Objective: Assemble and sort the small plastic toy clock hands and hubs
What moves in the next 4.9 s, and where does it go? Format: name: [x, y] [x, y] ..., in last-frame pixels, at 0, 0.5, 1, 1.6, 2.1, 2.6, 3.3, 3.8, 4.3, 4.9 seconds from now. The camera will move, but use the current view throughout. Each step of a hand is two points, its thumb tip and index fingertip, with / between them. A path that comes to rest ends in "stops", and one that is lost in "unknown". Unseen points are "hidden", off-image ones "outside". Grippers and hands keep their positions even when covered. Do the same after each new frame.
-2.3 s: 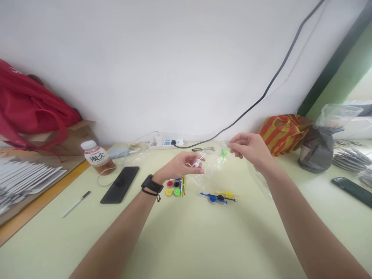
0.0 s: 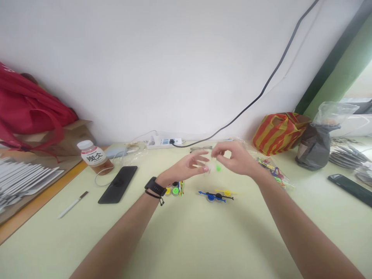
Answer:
clear plastic zip bag: [212, 164] [209, 165] [205, 167] [201, 166] [203, 166] [207, 167] [208, 165] [210, 159] [211, 160] [212, 165]
assembled green hand and hub: [218, 168] [213, 171] [204, 174] hidden hidden hidden hidden hidden hidden hidden
blue and black assembled hands and hubs: [214, 197] [214, 197] [214, 197] [213, 193] [222, 148] [217, 149] [211, 165] [213, 158] [212, 157] [214, 164]
left hand: [209, 170]/[211, 153] [210, 178]/[211, 165] [209, 179]/[207, 169] [204, 176]/[203, 165] [209, 179]/[206, 166] [212, 181]/[210, 171] [212, 184]/[209, 175] [213, 172]/[210, 165] [214, 175]/[213, 170] [216, 181]/[214, 175]
right hand: [220, 153]/[215, 157] [222, 150]/[217, 152] [217, 161]/[223, 163] [210, 194]/[209, 194] [225, 141]/[224, 139] [215, 144]/[218, 144] [217, 152]/[213, 146] [216, 149]/[220, 156] [219, 144]/[217, 144] [219, 148]/[222, 156]

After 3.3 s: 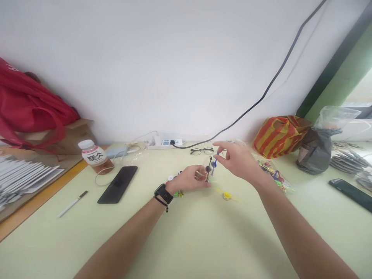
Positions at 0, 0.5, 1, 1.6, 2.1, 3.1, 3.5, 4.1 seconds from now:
blue and black assembled hands and hubs: [211, 167] [213, 160] [212, 159] [214, 167] [210, 174] [199, 170] [205, 174] [207, 177]
assembled yellow hand and hub: [227, 195] [227, 195] [227, 195] [227, 195] [227, 195] [225, 198] [228, 163] [221, 153]
left hand: [212, 186]/[209, 177] [213, 174]/[211, 167] [214, 178]/[213, 173] [216, 184]/[215, 177] [218, 182]/[216, 179] [212, 169]/[206, 165] [220, 180]/[213, 169] [223, 184]/[216, 174]
right hand: [217, 154]/[213, 149] [217, 151]/[220, 158] [220, 147]/[217, 146] [219, 150]/[223, 158] unknown

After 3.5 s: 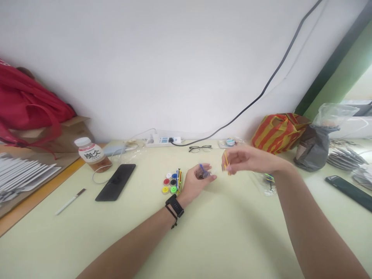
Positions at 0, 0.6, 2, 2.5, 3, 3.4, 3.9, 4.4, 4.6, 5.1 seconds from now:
clear plastic zip bag: [205, 169] [210, 169] [209, 168] [209, 169] [210, 173] [209, 175] [209, 175] [203, 170] [203, 168] [198, 172]
blue and black assembled hands and hubs: [203, 171] [205, 175] [205, 175] [205, 175] [207, 176] [207, 176] [207, 176] [200, 167] [198, 165] [192, 174]
assembled yellow hand and hub: [226, 160] [219, 150] [216, 156] [216, 165] [215, 174] [215, 174] [212, 171] [210, 169] hidden hidden
left hand: [218, 177]/[211, 167] [221, 181]/[214, 171] [220, 183]/[214, 171] [220, 183]/[214, 173] [223, 184]/[216, 176] [222, 184]/[216, 179] [222, 184]/[215, 180] [215, 177]/[212, 164] [211, 169]/[212, 160] [198, 157]/[200, 159]
right hand: [229, 173]/[228, 171] [215, 151]/[217, 152] [222, 150]/[214, 150] [220, 158]/[210, 152] [214, 159]/[219, 168] [207, 163]/[216, 176] [207, 168]/[226, 182] [215, 150]/[217, 143] [209, 157]/[209, 155] [206, 165]/[206, 163]

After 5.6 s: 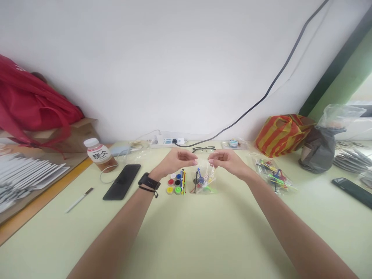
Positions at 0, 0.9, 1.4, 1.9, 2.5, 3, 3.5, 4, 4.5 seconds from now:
clear plastic zip bag: [204, 177] [203, 165] [204, 166] [203, 164] [205, 164] [204, 161] [205, 162] [205, 167] [205, 176]
blue and black assembled hands and hubs: [198, 180] [197, 168] [198, 167] [198, 166] [199, 165] [199, 162] [199, 163] [201, 168] [197, 175]
left hand: [199, 164]/[198, 161] [197, 158]/[198, 150] [195, 153]/[196, 151] [197, 155]/[196, 150] [194, 153]/[195, 152] [196, 153]/[195, 153] [194, 154]/[195, 152] [202, 159]/[201, 160] [203, 163]/[200, 165]
right hand: [210, 162]/[209, 162] [212, 157]/[210, 152] [214, 154]/[212, 152] [212, 153]/[211, 147] [217, 152]/[215, 151] [213, 151]/[212, 151] [218, 152]/[215, 153] [211, 160]/[211, 163] [209, 162]/[219, 170]

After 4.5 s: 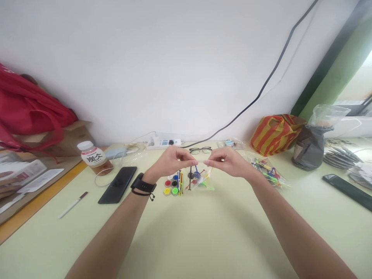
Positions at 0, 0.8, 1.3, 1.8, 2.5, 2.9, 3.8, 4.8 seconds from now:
clear plastic zip bag: [199, 177] [201, 178] [243, 160] [246, 161] [237, 161] stops
green round hub: [175, 191] [175, 191] [175, 191] [175, 191] [175, 191] [175, 191] [182, 193] [189, 191]
yellow round hub: [167, 191] [167, 191] [167, 191] [167, 191] [167, 191] [167, 191] [182, 180] [189, 180]
red round hub: [167, 183] [167, 183] [167, 183] [167, 183] [167, 183] [167, 183] [181, 176] [186, 175]
white round hub: [170, 177] [170, 177] [170, 177] [170, 177] hidden hidden [186, 177] [195, 175]
black round hub: [174, 183] [174, 183] [174, 183] [174, 183] hidden hidden [190, 180] [200, 180]
bunch of coloured clock hands: [180, 183] [180, 183] [180, 183] [180, 183] [179, 184] [185, 173] [192, 180] [203, 180]
left hand: [198, 163]/[196, 166] [194, 162]/[186, 166] [183, 155]/[180, 159] [183, 158]/[180, 162] [184, 159]/[182, 162] [180, 176]/[180, 170] [185, 186]/[189, 169] [195, 192]/[196, 181]
right hand: [205, 163]/[214, 170] [209, 162]/[210, 166] [225, 160]/[225, 163] [226, 164]/[227, 164] [178, 198]/[172, 180] [182, 192]/[179, 187] [189, 183]/[186, 175] [214, 191]/[210, 185]

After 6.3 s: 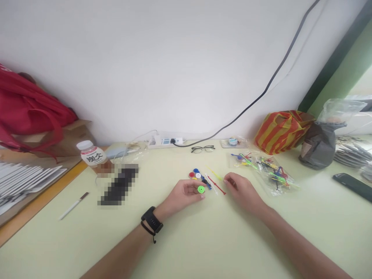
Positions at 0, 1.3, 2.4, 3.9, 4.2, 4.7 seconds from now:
green round hub: [201, 189] [203, 191] [203, 192] [204, 197] [203, 199] [207, 195]
green clock hand: [219, 179] [214, 188] [205, 197] [202, 196] [204, 199] [205, 199]
left hand: [207, 198]/[207, 188] [209, 201]/[210, 190] [211, 204]/[212, 192] [211, 201]/[212, 197] [212, 203]/[210, 202] [206, 196]/[209, 192]
right hand: [227, 183]/[227, 187] [218, 184]/[214, 189] [215, 197]/[204, 198] [213, 200]/[207, 191] [212, 201]/[207, 193] [215, 189]/[214, 183]

